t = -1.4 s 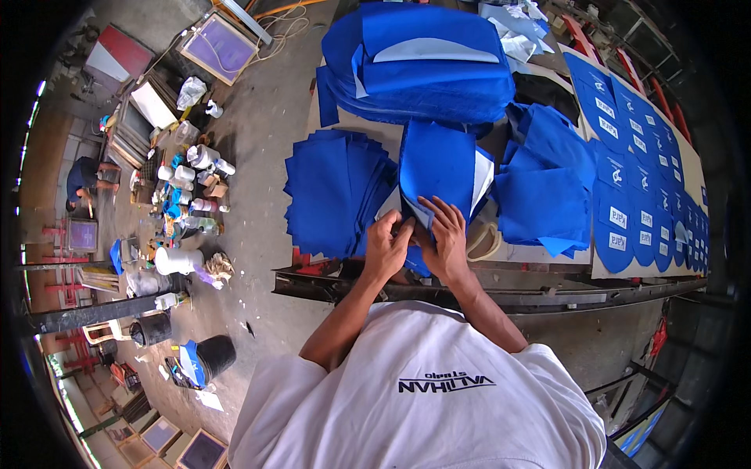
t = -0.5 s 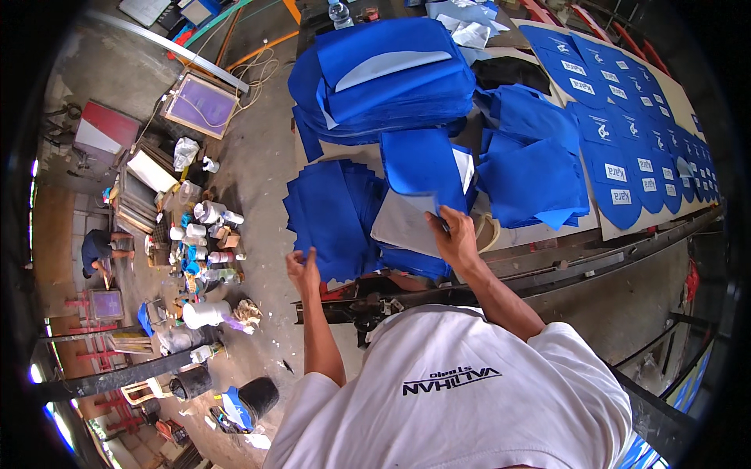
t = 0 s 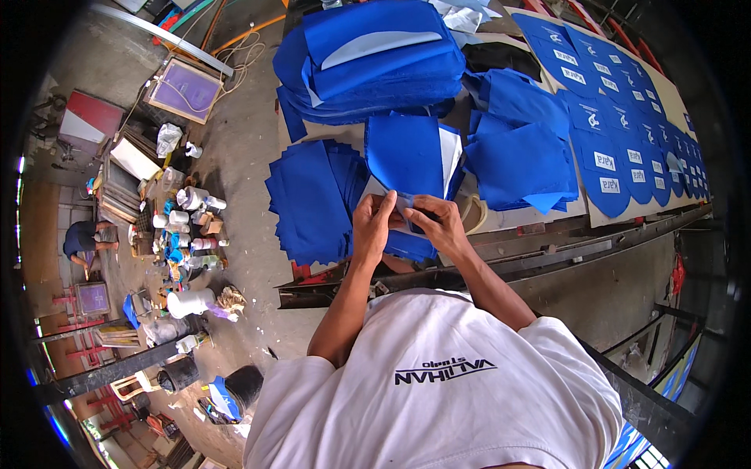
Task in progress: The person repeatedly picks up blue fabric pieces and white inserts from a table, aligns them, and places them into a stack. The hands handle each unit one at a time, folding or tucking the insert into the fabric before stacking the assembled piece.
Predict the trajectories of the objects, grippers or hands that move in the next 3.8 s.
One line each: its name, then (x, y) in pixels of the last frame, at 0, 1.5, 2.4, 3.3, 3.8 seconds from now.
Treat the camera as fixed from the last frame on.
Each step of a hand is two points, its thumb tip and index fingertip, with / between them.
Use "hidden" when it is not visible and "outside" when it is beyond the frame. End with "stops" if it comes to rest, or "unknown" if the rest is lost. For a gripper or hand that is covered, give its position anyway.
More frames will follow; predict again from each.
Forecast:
blue fabric piece: hidden hidden (381, 200) (310, 195) (308, 199)
left hand: (392, 190)/(393, 204) (396, 209)/(394, 213) (380, 209)/(377, 220) (290, 224)/(281, 233) (400, 195)/(398, 204)
right hand: (407, 211)/(409, 206) (403, 218)/(401, 209) (411, 216)/(397, 188) (408, 201)/(401, 181) (410, 209)/(409, 199)

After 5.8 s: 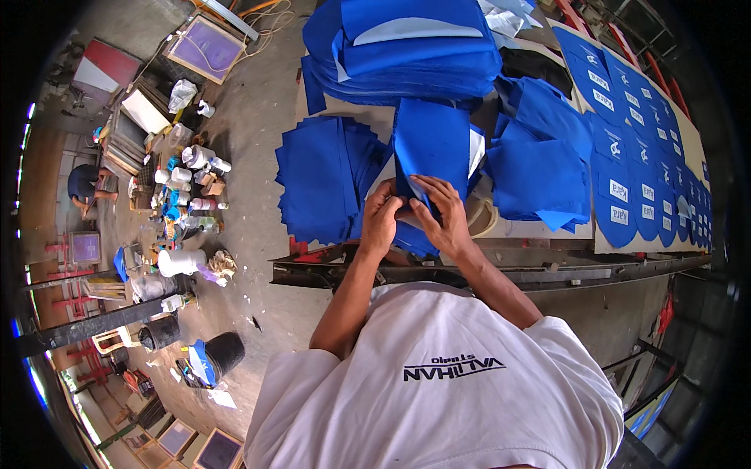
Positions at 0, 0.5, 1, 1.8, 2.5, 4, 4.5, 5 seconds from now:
blue fabric piece: (402, 184) (361, 159) (312, 171) stops
left hand: (401, 196)/(409, 193) (313, 185)/(314, 177) (292, 210)/(293, 213) (405, 172)/(403, 186) (407, 177)/(407, 188) (412, 194)/(413, 191) stops
right hand: (418, 205)/(417, 178) (438, 195)/(429, 163) (427, 191)/(423, 170) (413, 209)/(414, 192) (415, 201)/(414, 193) (424, 195)/(425, 191) stops

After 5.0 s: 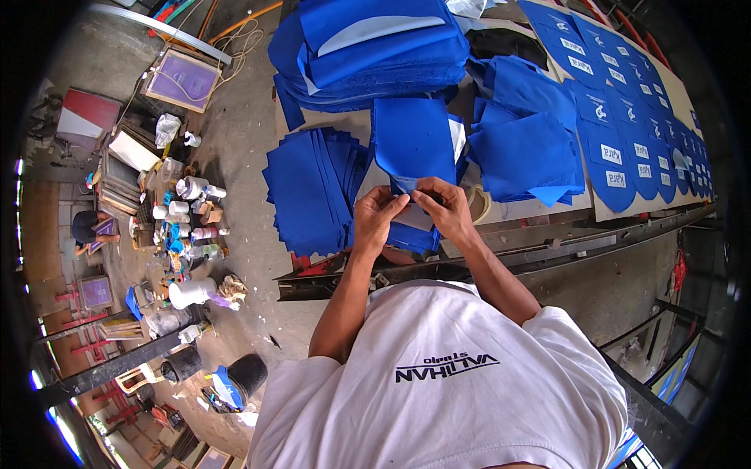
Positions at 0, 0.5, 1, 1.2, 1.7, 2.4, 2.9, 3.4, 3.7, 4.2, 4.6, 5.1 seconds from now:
blue fabric piece: hidden (397, 189) (315, 178) (307, 185) (300, 181) stops
left hand: (403, 196)/(401, 193) (395, 190)/(398, 200) (288, 215)/(288, 225) (291, 222)/(290, 228) (386, 190)/(379, 198) (403, 190)/(400, 191) (405, 189)/(400, 192) (404, 191)/(398, 193) (398, 189)/(399, 193) (402, 187)/(402, 201) (396, 184)/(400, 200) (390, 181)/(396, 196)
right hand: (415, 194)/(415, 190) (416, 195)/(418, 175) (421, 192)/(413, 166) (419, 189)/(415, 168) (411, 190)/(417, 185) (410, 199)/(409, 188) (411, 199)/(408, 189) (410, 200)/(408, 192) (410, 199)/(409, 190) (415, 190)/(413, 177) (408, 200)/(405, 187) (407, 203)/(404, 189)

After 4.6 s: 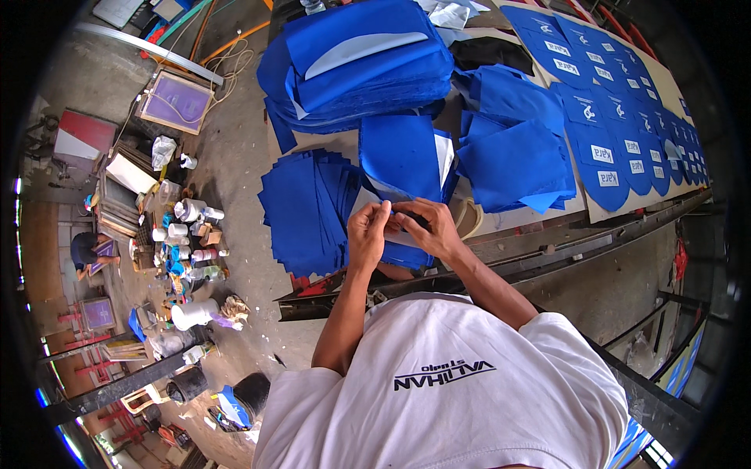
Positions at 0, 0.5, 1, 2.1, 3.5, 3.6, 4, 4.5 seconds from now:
blue fabric piece: hidden hidden hidden (333, 208) (295, 213) (295, 213) hidden hidden
blue fabric piece: hidden hidden hidden hidden (385, 202) (375, 193) (305, 205) (302, 205)
left hand: (387, 204)/(392, 218) (381, 200)/(388, 215) (383, 204)/(388, 215) (288, 232)/(292, 240) (384, 197)/(380, 216) (366, 202)/(363, 218) (294, 240)/(294, 254) (284, 239)/(285, 252)
right hand: (400, 218)/(396, 206) (400, 221)/(396, 208) (400, 219)/(397, 208) (406, 203)/(402, 189) stops

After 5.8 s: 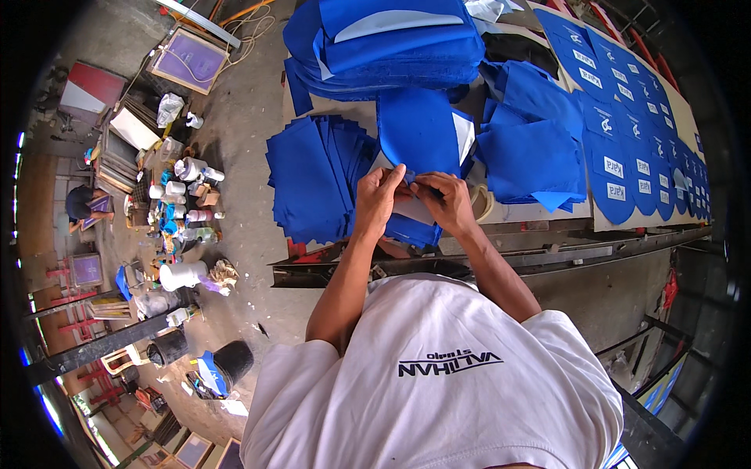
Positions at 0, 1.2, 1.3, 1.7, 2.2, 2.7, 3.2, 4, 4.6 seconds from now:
blue fabric piece: hidden hidden hidden hidden hidden hidden (371, 160) (305, 171) (305, 171)
left hand: (402, 164)/(405, 180) (403, 174)/(404, 183) (403, 173)/(404, 182) (401, 176)/(404, 183) (404, 184)/(404, 186) (402, 186)/(403, 186) (343, 187)/(346, 186) (343, 189)/(336, 193) (399, 171)/(407, 186)
right hand: (417, 190)/(416, 183) (411, 194)/(413, 184) (411, 194)/(413, 185) (410, 194)/(412, 185) (410, 193)/(412, 184) (411, 193)/(413, 182) (420, 179)/(424, 170) (417, 186)/(422, 176) (411, 193)/(413, 182)

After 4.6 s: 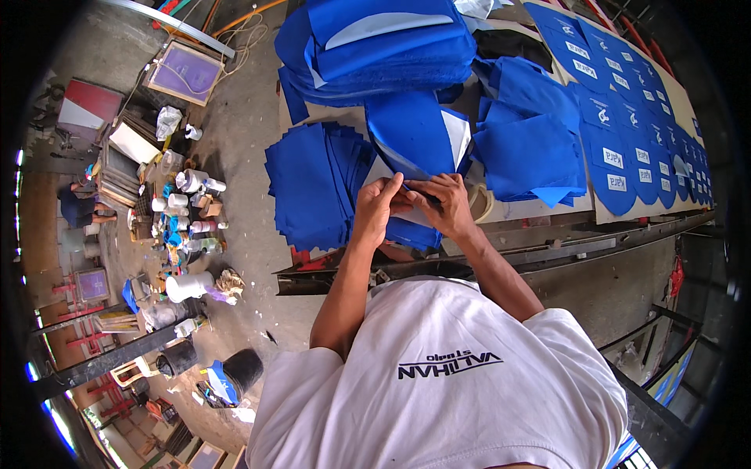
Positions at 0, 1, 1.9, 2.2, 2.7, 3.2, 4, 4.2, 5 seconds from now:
blue fabric piece: hidden (383, 174) (309, 183) (303, 179) (303, 179) hidden hidden hidden hidden
blue fabric piece: hidden hidden hidden hidden (391, 176) (325, 172) (308, 180) stops
left hand: (397, 174)/(406, 189) (375, 187)/(381, 196) (294, 222)/(297, 229) (312, 198)/(317, 206) (390, 177)/(383, 200) (301, 205)/(301, 219) (406, 166)/(409, 179) stops
right hand: (410, 196)/(412, 185) (416, 190)/(421, 183) (416, 183)/(424, 179) (421, 189)/(424, 183) (414, 189)/(420, 160) (424, 186)/(427, 166) (422, 188)/(423, 181) stops

